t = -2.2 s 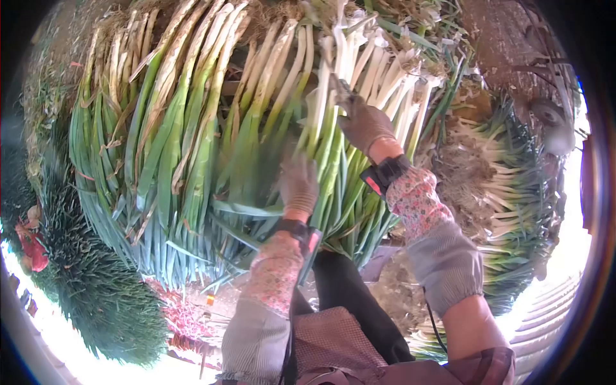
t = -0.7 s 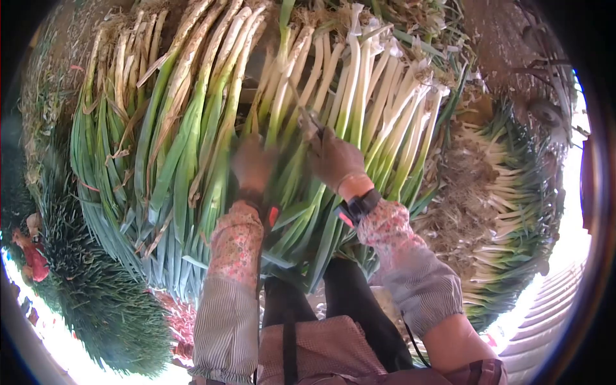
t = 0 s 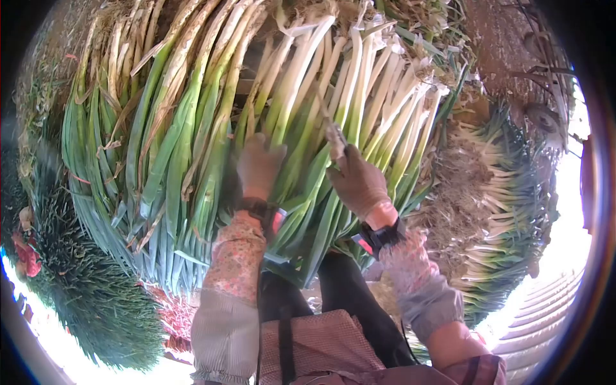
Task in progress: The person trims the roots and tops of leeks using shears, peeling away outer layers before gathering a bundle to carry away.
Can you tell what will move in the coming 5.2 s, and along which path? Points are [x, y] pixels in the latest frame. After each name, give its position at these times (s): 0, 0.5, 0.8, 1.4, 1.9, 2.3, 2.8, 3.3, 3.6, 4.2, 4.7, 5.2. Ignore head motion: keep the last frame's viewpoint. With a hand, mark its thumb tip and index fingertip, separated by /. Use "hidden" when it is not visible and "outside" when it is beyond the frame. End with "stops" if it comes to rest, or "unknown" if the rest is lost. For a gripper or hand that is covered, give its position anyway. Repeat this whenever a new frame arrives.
metal shears: [332, 133] [355, 105] [317, 173] [336, 88] [302, 164] [328, 118] [336, 102] [364, 109] [333, 134] [294, 157] [279, 172] [277, 148]
left hand: [281, 145]/[260, 137] [336, 184]/[320, 162] [321, 183]/[312, 171] [294, 175]/[291, 168] [271, 139]/[259, 133] [283, 155]/[263, 151] [278, 164]/[263, 159] [306, 159]/[287, 150] [304, 174]/[302, 165] [258, 131]/[243, 125] [234, 124]/[221, 112] [258, 146]/[257, 144]
right hand: [330, 170]/[344, 157] [351, 135]/[366, 123] [326, 204]/[336, 182] [340, 114]/[355, 105] [313, 189]/[323, 168] [334, 150]/[347, 139] [339, 130]/[352, 119] [362, 137]/[375, 130] [337, 167]/[352, 152] [303, 186]/[316, 169] [295, 198]/[306, 182] [289, 172]/[301, 159]

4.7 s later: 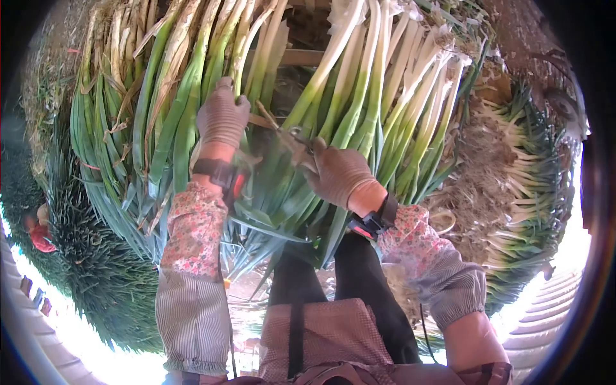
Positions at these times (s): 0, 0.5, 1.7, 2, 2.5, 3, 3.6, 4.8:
metal shears: [292, 142] [289, 118] [293, 97] [307, 62] [349, 53] [350, 49] [356, 92] [316, 192]
small bunch of thin leeks: [260, 82] [260, 82] [260, 82] [260, 82] [260, 82] [260, 82] [266, 98] [121, 295]
left hand: [242, 94]/[227, 83] [269, 116]/[269, 115] [264, 101]/[252, 94] [268, 101]/[254, 96] [281, 128]/[275, 130] [285, 129]/[278, 125] [263, 113]/[252, 110] [94, 289]/[77, 276]
right hand: [310, 170]/[323, 153] [303, 143]/[316, 128] [306, 119]/[321, 106] [318, 86]/[334, 75] [346, 79]/[364, 71] [350, 75]/[370, 70] [354, 126]/[367, 112] [325, 226]/[331, 193]

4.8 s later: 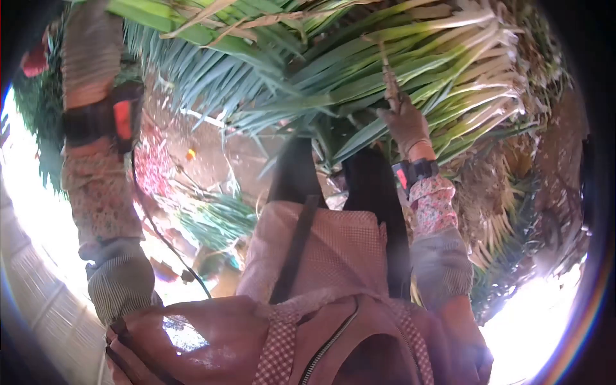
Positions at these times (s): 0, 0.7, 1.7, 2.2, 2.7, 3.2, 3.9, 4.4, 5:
metal shears: [391, 85] [394, 82] [413, 94] [484, 62] [488, 96] [487, 106] [507, 110] [482, 104] [492, 77]
bundle of peeled leeks: [404, 72] [404, 72] [404, 72] [404, 72] [431, 97] [445, 107] [449, 102] [443, 102] [457, 99]
small bunch of thin leeks: [159, 14] [115, 221] hidden hidden hidden hidden hidden hidden hidden
left hand: [111, 14]/outside [98, 228]/[102, 219] [247, 123]/[244, 109] [370, 65]/[344, 31] [412, 114]/[392, 87] [439, 147]/[436, 107] [448, 129]/[441, 99] [442, 128]/[431, 90] [445, 128]/[431, 89]
right hand: [381, 114]/[397, 96] [379, 106]/[396, 86] [392, 114]/[413, 102] [470, 71]/[478, 79] [470, 105]/[476, 103] [467, 125]/[470, 120] [492, 117]/[499, 126] [470, 117]/[479, 123] [485, 88]/[495, 96]

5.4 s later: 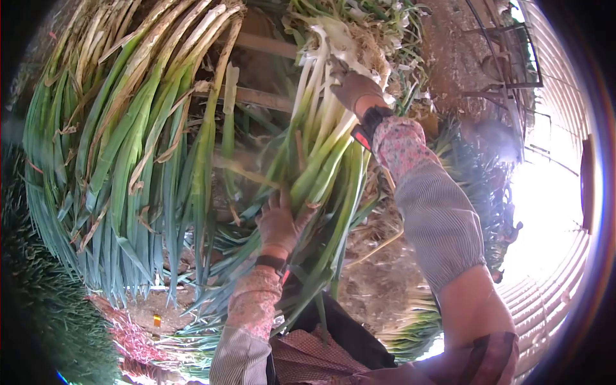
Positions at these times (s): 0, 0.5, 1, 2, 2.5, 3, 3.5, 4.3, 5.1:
metal shears: [338, 69] [373, 140] [358, 139] [264, 188] [237, 204] [243, 171] [245, 171] [229, 105] [293, 136]
bundle of peeled leeks: [318, 159] [312, 170] [313, 173] [304, 156] stops
single long leek: [203, 159] [203, 159] [203, 159] [212, 145] [198, 158] [200, 145] [207, 170] [195, 175] [239, 178]
left hand: [315, 211]/[282, 184] [307, 210]/[279, 187] [331, 207]/[307, 196] [208, 162]/[199, 154] [202, 155]/[197, 152] [201, 147]/[193, 142] [205, 156]/[198, 154] [186, 185]/[183, 182] [226, 204]/[222, 190]
right hand: [331, 86]/[332, 77] [371, 165]/[374, 158] [346, 165]/[356, 154] [271, 218]/[280, 206] [238, 237]/[252, 212] [238, 212]/[252, 189] [248, 202]/[266, 184] [225, 133]/[249, 129] [282, 159]/[290, 151]

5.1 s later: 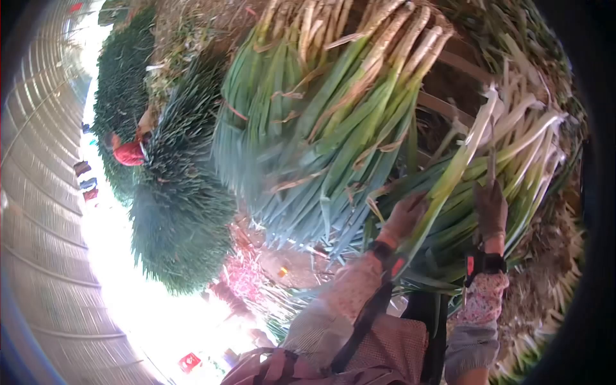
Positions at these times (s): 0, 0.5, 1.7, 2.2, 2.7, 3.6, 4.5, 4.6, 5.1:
metal shears: [491, 168] hidden [411, 127] [434, 86] [480, 183] [487, 190] [446, 166] [452, 155] [475, 114]
single long leek: [443, 188] [470, 194] [443, 182] [443, 182] [443, 182] hidden hidden hidden hidden
single long leek: hidden hidden [390, 90] [397, 103] [441, 144] [479, 171] stops
single long leek: hidden hidden hidden hidden hidden [413, 116] [422, 134] [422, 140] [438, 159]
left hand: [425, 205]/[425, 192] [448, 205]/[450, 197] [378, 115]/[374, 110] [395, 137]/[384, 130] [423, 179]/[417, 169] [449, 201]/[443, 192] [414, 160]/[402, 145] [413, 163]/[402, 143] [424, 193]/[421, 170]
right hand: [479, 186]/[484, 180] [479, 219]/[481, 207] [410, 145]/[419, 146] [429, 103]/[446, 101] [462, 205]/[476, 197] [482, 218]/[486, 205] [439, 190]/[452, 188] [445, 181]/[457, 180] [470, 134]/[481, 137]

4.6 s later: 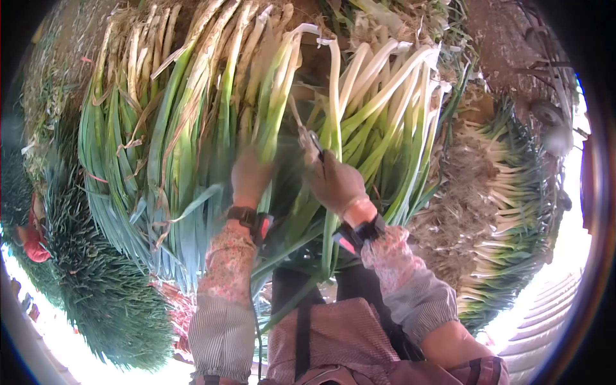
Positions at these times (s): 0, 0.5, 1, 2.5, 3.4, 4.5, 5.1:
metal shears: [308, 141] [325, 86] [361, 104] [295, 177] [305, 195] [373, 110] [392, 103]
single long leek: [269, 140] [290, 156] [336, 160] [313, 151] [313, 151] hidden hidden
single long leek: hidden [253, 145] [253, 145] [251, 138] [262, 146] [317, 155] [321, 154]
left hand: [272, 164]/[253, 147] [294, 190]/[283, 167] [327, 204]/[317, 186] [259, 154]/[248, 148] [271, 162]/[250, 145] [322, 184]/[315, 159] [341, 175]/[302, 147]
right hand: [310, 172]/[324, 164] [324, 110]/[340, 107] [357, 126]/[372, 120] [300, 212]/[312, 185] [310, 224]/[323, 203] [358, 136]/[371, 130] [390, 135]/[387, 123]

